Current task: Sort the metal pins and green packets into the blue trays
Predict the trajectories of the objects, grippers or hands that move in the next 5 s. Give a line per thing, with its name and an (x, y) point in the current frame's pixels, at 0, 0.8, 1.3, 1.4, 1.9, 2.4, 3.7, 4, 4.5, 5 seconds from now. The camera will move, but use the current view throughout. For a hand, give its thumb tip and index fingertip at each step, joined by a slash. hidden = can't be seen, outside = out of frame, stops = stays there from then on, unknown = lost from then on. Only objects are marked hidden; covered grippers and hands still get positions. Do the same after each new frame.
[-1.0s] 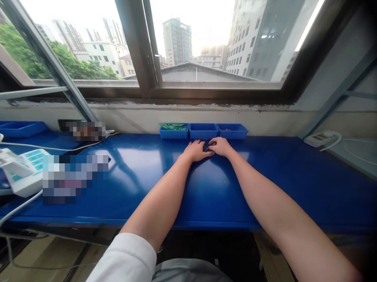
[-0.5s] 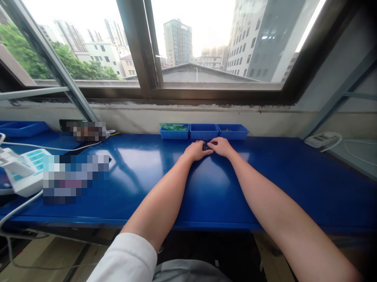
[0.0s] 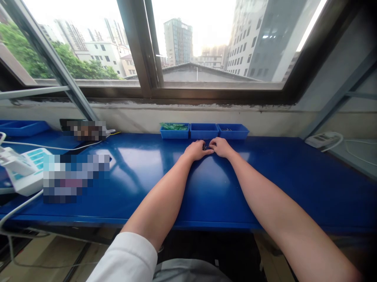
left hand: (214, 151)/(205, 144) (204, 139)/(206, 141) (203, 137)/(205, 140) (204, 137)/(205, 139) (204, 140)/(201, 137) (206, 142)/(204, 141) (209, 138)/(205, 139) (209, 137)/(206, 138) (209, 138)/(206, 139) (210, 138)/(207, 141)
right hand: (211, 145)/(209, 147) (209, 140)/(209, 141) (213, 137)/(212, 138) (215, 135)/(213, 136) (223, 135)/(226, 127) (215, 139)/(214, 138) (203, 153)/(202, 145) (200, 156)/(197, 144) (202, 152)/(197, 149) (206, 148)/(204, 148)

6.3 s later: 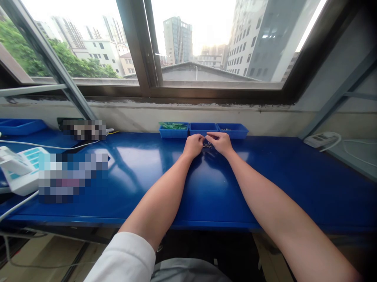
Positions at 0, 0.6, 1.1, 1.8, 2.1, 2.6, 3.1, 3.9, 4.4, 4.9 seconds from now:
left hand: (203, 138)/(206, 139) (195, 140)/(198, 137) (195, 142)/(197, 140) (202, 141)/(201, 143) (208, 143)/(204, 142) (207, 142)/(204, 140) (206, 140)/(207, 141) (202, 138)/(201, 135) (203, 142)/(202, 139) (205, 143)/(203, 140)
right hand: (207, 137)/(206, 134) (220, 137)/(226, 126) (235, 140)/(236, 140) (219, 139)/(219, 139) (217, 145)/(221, 145) (216, 141)/(215, 138) (208, 136)/(207, 137) (213, 136)/(214, 127) (209, 141)/(213, 126) (209, 140)/(213, 128)

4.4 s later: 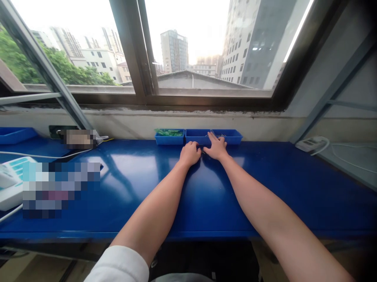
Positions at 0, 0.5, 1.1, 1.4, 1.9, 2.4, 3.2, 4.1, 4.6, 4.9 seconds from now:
left hand: (199, 148)/(198, 145) (200, 149)/(199, 146) (204, 154)/(204, 151) (204, 155)/(204, 149) (205, 154)/(205, 147) (203, 147)/(203, 151) (196, 147)/(192, 147) (204, 155)/(201, 149) (202, 152)/(203, 147) (202, 149)/(204, 145)
right hand: (205, 147)/(208, 132) (204, 146)/(209, 134) (205, 150)/(204, 151) (204, 150)/(205, 147) (204, 148)/(204, 145) (203, 143)/(205, 143) (214, 144)/(219, 134) (203, 153)/(201, 151) (204, 150)/(202, 151) (204, 146)/(201, 147)

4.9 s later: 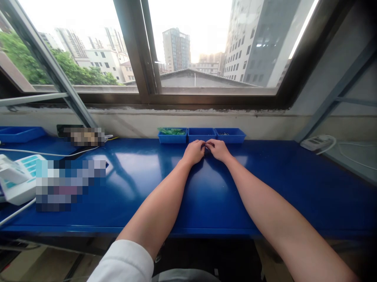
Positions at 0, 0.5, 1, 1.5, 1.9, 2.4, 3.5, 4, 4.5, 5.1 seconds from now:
thin metal pin: (205, 144) (207, 144) (207, 142) (222, 135) hidden hidden hidden hidden hidden hidden
thin metal pin: hidden hidden hidden hidden hidden (206, 149) (205, 144) (207, 140) hidden hidden
right hand: (207, 145)/(204, 145) (209, 138)/(209, 142) (212, 140)/(211, 140) (222, 140)/(225, 131) (219, 140)/(220, 134) (209, 150)/(207, 151) (209, 142)/(209, 143) (212, 140)/(210, 138) (219, 142)/(225, 132) (203, 152)/(200, 145)

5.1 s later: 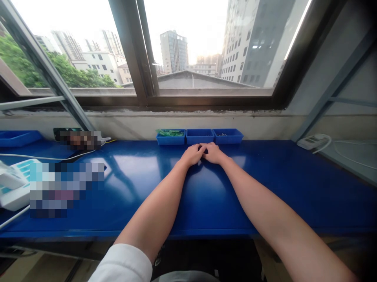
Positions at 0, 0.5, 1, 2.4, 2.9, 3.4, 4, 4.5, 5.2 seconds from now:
left hand: (205, 146)/(203, 148) (207, 148)/(204, 151) (207, 149)/(204, 150) (201, 146)/(198, 143) (200, 150)/(199, 150) stops
right hand: (201, 153)/(198, 146) (204, 153)/(205, 151) (204, 152)/(205, 152) (214, 139)/(214, 136) (215, 144)/(222, 134) (209, 147)/(206, 146) (201, 152)/(200, 152) (204, 151)/(203, 152) (204, 145)/(203, 147)

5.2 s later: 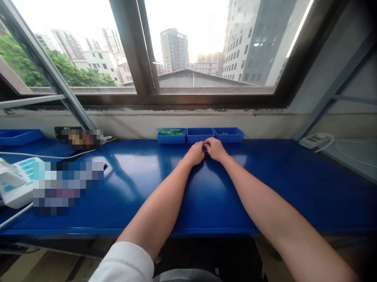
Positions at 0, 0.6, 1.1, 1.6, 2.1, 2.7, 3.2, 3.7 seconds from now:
left hand: (202, 150)/(206, 144) (205, 146)/(206, 149) (204, 146)/(204, 147) (203, 151)/(204, 148) (204, 151)/(205, 149) (201, 150)/(198, 147) stops
right hand: (205, 144)/(203, 146) (206, 141)/(207, 141) (207, 142)/(204, 140) (210, 143)/(216, 132) (211, 143)/(218, 132) (204, 151)/(200, 151) (209, 145)/(207, 139) (230, 144)/(229, 138)

